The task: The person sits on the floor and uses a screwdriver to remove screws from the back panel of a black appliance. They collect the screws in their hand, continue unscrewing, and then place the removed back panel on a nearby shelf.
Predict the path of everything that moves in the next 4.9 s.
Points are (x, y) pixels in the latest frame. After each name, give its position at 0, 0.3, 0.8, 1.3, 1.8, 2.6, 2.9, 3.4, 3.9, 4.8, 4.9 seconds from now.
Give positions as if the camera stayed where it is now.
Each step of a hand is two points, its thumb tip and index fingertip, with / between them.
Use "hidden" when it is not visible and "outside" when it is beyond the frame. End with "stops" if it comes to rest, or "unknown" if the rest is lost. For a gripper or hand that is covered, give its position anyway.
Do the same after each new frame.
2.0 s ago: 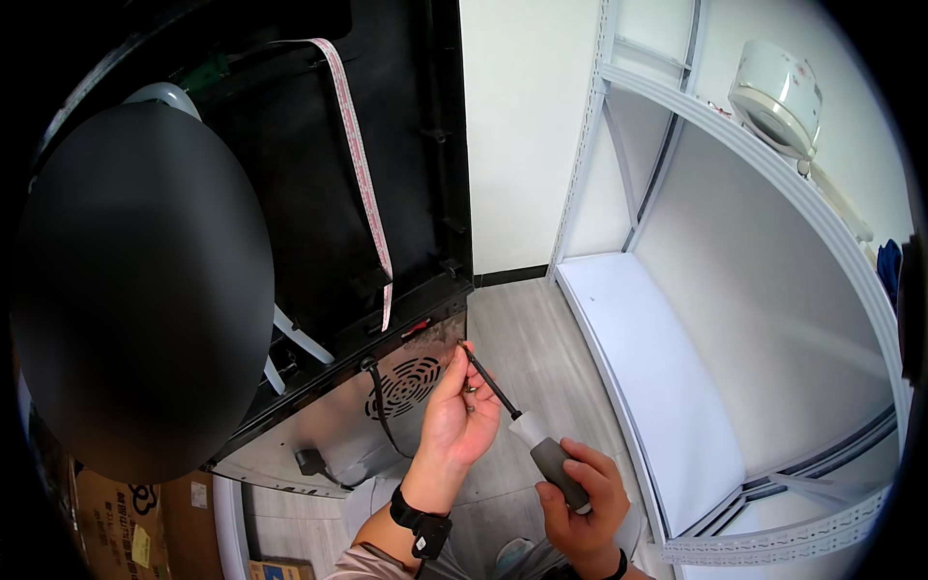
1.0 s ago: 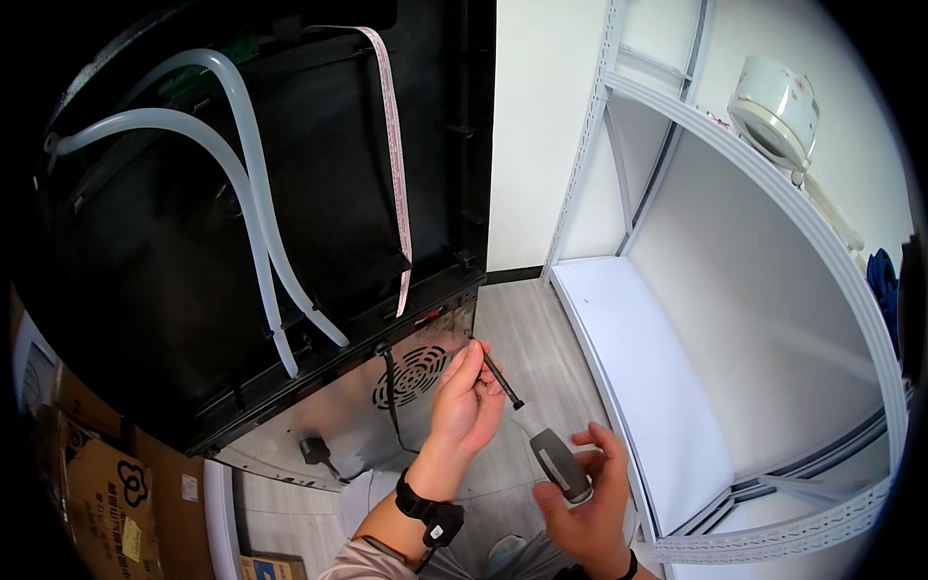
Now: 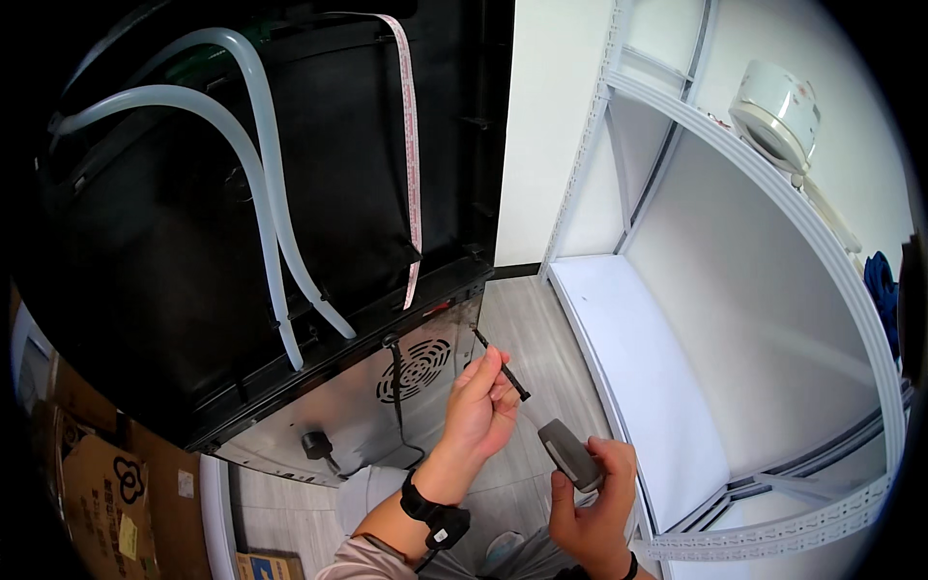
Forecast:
grey-handled screwdriver: (542, 420) (542, 417) (547, 411) (539, 415) (544, 410) (541, 410) (552, 402) (545, 406) (542, 407) (602, 450) (577, 458)
handful of small metal screws: hidden hidden hidden hidden hidden hidden hidden hidden (473, 388) (516, 428) (506, 440)
left hand: (483, 349)/(504, 358) (497, 364)/(523, 369) (493, 359)/(519, 367) (497, 364)/(509, 376) (501, 367)/(518, 368) (504, 362)/(518, 377) (505, 362)/(525, 367) (503, 354)/(517, 364) (465, 330)/(487, 322) (513, 401)/(532, 387) (504, 416)/(520, 399)
right hand: (561, 474)/(596, 439) (569, 464)/(595, 426) (571, 465)/(605, 433) (557, 474)/(603, 436) (572, 456)/(603, 420) (566, 461)/(606, 424) (586, 441)/(613, 412) (575, 453)/(603, 420) (577, 447)/(587, 425) (626, 497)/(612, 473) (593, 503)/(583, 474)

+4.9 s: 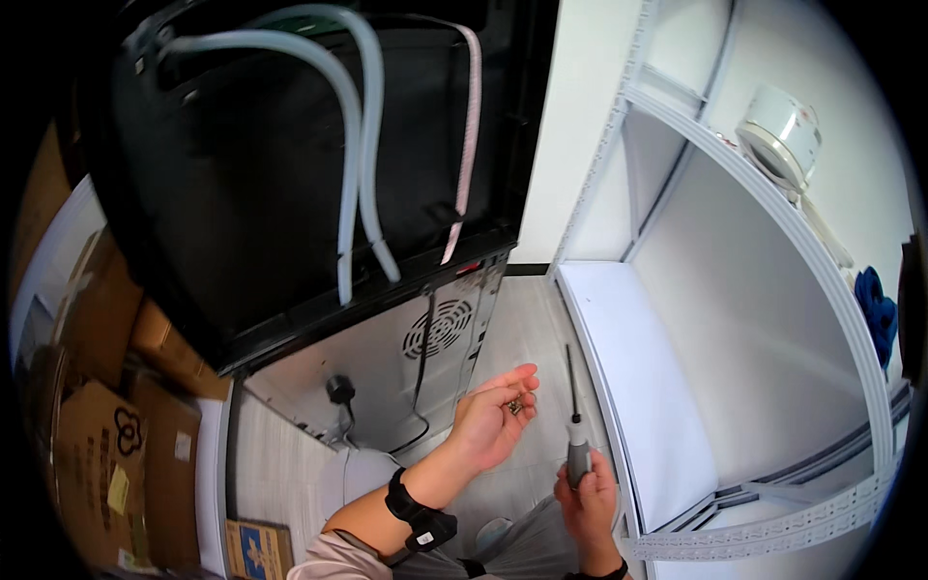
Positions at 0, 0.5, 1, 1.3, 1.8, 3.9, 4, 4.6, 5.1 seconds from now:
grey-handled screwdriver: (577, 432) (463, 451) (449, 465) (454, 467) (469, 456) (458, 454) (456, 454) (406, 494) (371, 490)
handful of small metal screws: (515, 406) (403, 453) (400, 470) hidden hidden hidden hidden (346, 455) (323, 453)
left hand: (515, 382)/(530, 369) (401, 434)/(410, 411) (383, 432)/(411, 437) (360, 420)/(383, 451) (381, 429)/(391, 434) (366, 425)/(373, 421) (366, 425)/(373, 422) (329, 426)/(343, 422) (302, 421)/(313, 419)
right hand: (591, 475)/(581, 449) (508, 476)/(497, 453) (490, 470)/(478, 457) (496, 471)/(483, 456) (511, 464)/(500, 448) (498, 469)/(497, 454) (498, 470)/(497, 455) (438, 540)/(444, 522) (408, 536)/(402, 525)

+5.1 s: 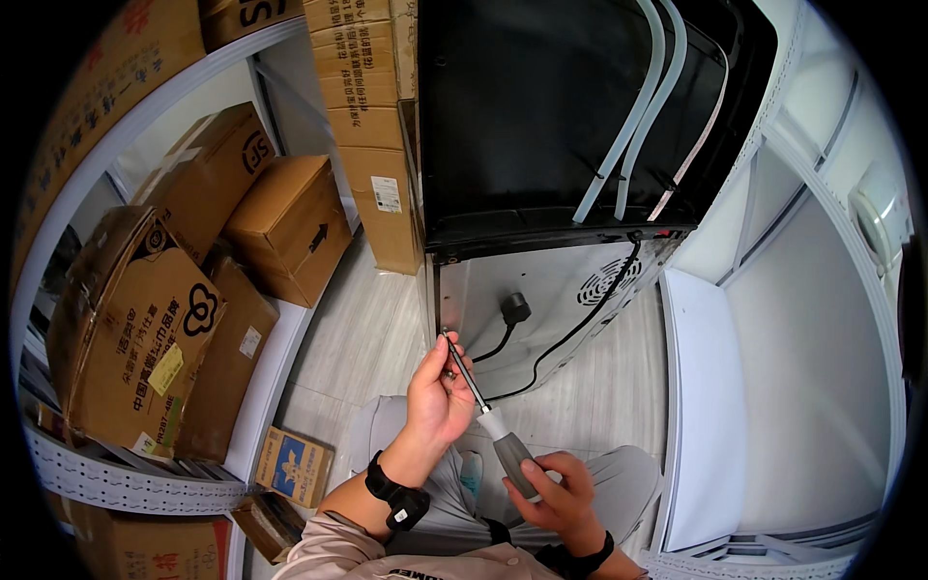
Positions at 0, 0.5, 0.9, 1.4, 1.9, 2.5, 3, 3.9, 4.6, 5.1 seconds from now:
grey-handled screwdriver: (494, 425) (497, 419) (494, 415) (494, 406) (488, 408) (475, 407) (488, 400) stops
handful of small metal screws: (450, 376) (454, 360) (452, 354) (453, 358) hidden hidden hidden hidden hidden hidden
left hand: (437, 338)/(451, 338) (442, 314)/(458, 313) (441, 308)/(457, 308) (441, 309)/(464, 313) (445, 326)/(465, 340) (447, 328)/(471, 349) (439, 316)/(469, 341) (447, 334)/(474, 357) (456, 330)/(479, 352) (442, 308)/(467, 306)
right hand: (511, 481)/(524, 466) (509, 487)/(525, 475) (504, 486)/(523, 472) (504, 482)/(523, 452) (485, 488)/(516, 425) (493, 465)/(492, 423) (494, 475)/(528, 430) (492, 478)/(512, 434) (497, 475)/(527, 433) (529, 439)/(505, 419)

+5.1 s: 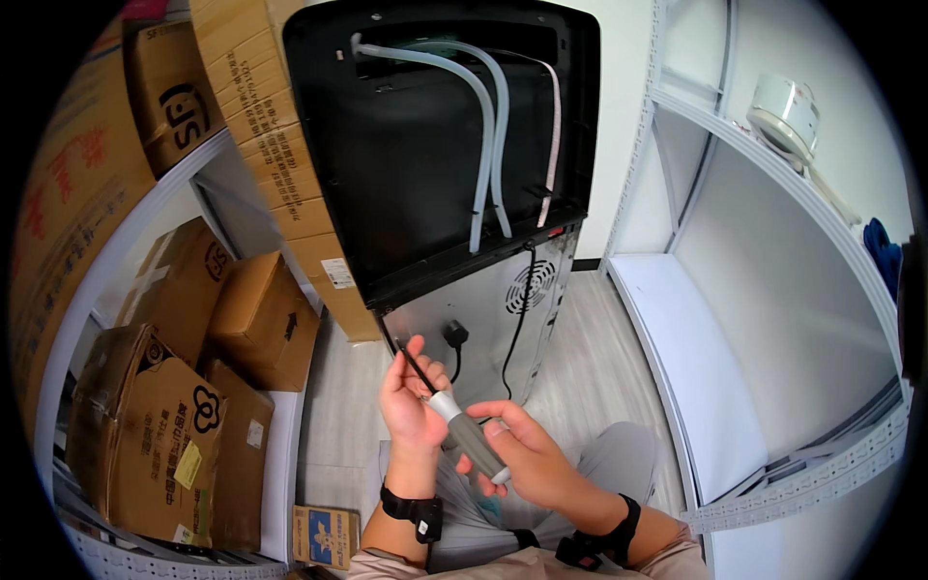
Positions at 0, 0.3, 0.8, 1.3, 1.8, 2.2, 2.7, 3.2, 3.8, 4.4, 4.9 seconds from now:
grey-handled screwdriver: (447, 407) (441, 412) (444, 412) (457, 432) (512, 418) (510, 432) (500, 450) (502, 444) (501, 437) stops
handful of small metal screws: hidden hidden hidden hidden (473, 409) (491, 422) (488, 416) hidden hidden hidden hidden
left hand: (398, 350)/(416, 343) (391, 344)/(407, 338) (390, 341)/(407, 334) (387, 346)/(402, 336) (467, 393)/(472, 376) (487, 419)/(495, 396) (481, 397)/(491, 394) (465, 394)/(476, 410) (451, 391)/(457, 389) (442, 389)/(446, 383) (440, 388)/(445, 385)
right hand: (489, 426)/(468, 418) (477, 437)/(461, 423) (471, 454)/(469, 426) (498, 467)/(487, 437) (531, 453)/(523, 423) (527, 456)/(520, 428) (518, 468)/(512, 441) (517, 466)/(513, 440) (519, 462)/(516, 438) (515, 460)/(512, 440) (524, 457)/(518, 441)

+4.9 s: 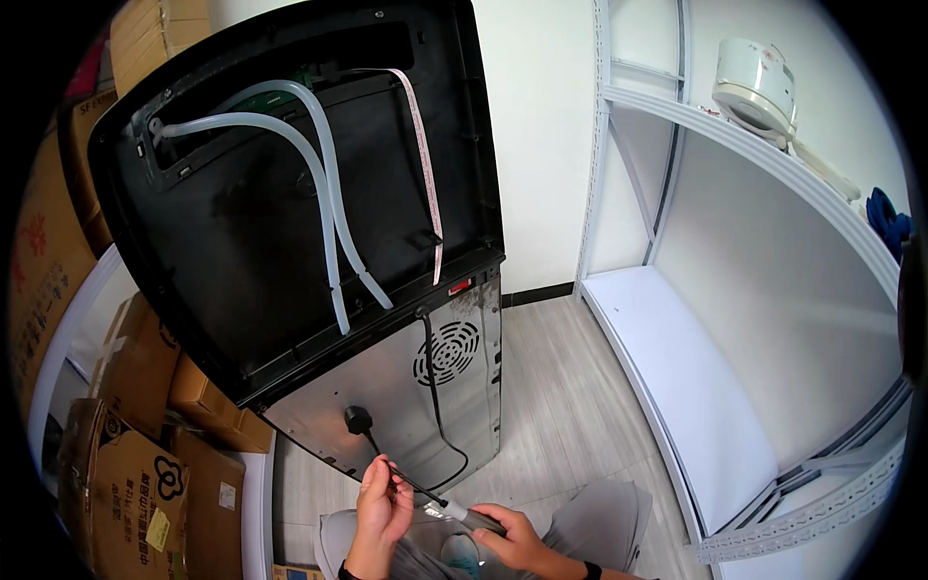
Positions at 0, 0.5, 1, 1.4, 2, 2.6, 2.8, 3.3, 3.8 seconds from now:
grey-handled screwdriver: (454, 510) (456, 510) (461, 509) (463, 507) (464, 507) (469, 505) (472, 504) (475, 502) (462, 503)
right hand: (475, 532)/(470, 513) (479, 532)/(474, 513) (483, 530)/(477, 513) (485, 528)/(479, 512) (488, 528)/(479, 511) (496, 523)/(482, 509) (497, 521)/(484, 509) (501, 519)/(495, 499) (486, 527)/(486, 503)

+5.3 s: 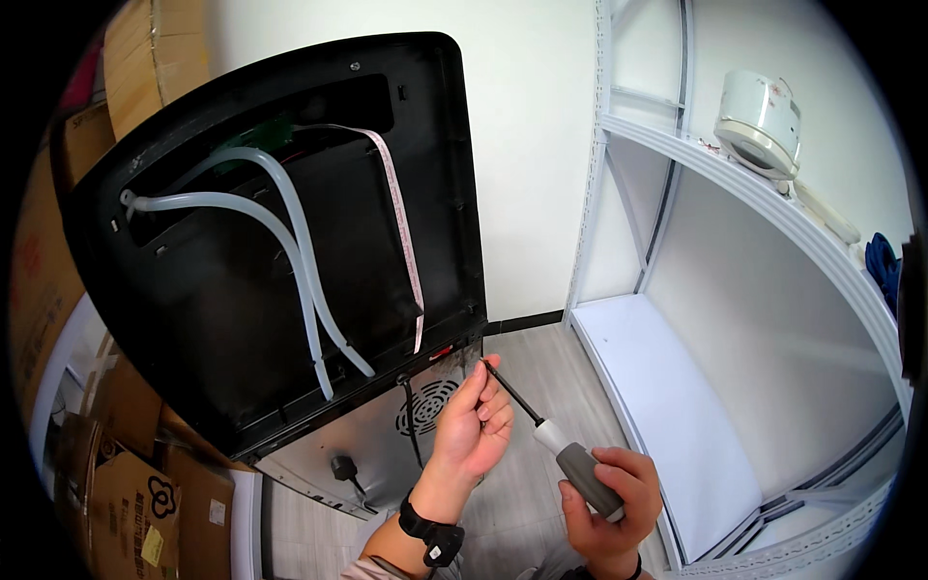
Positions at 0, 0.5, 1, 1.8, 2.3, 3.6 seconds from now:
grey-handled screwdriver: (552, 438) (551, 415) (553, 409) (550, 410) (555, 405) (582, 431)
left hand: (475, 365)/(494, 361) (475, 349)/(492, 340) (496, 373)/(521, 359) (514, 377)/(538, 382) (517, 375)/(539, 379) (519, 398)/(528, 378)
right hand: (566, 485)/(602, 466) (560, 464)/(596, 441) (567, 455)/(610, 426) (590, 458)/(614, 423) (593, 458)/(628, 422) (604, 479)/(629, 451)

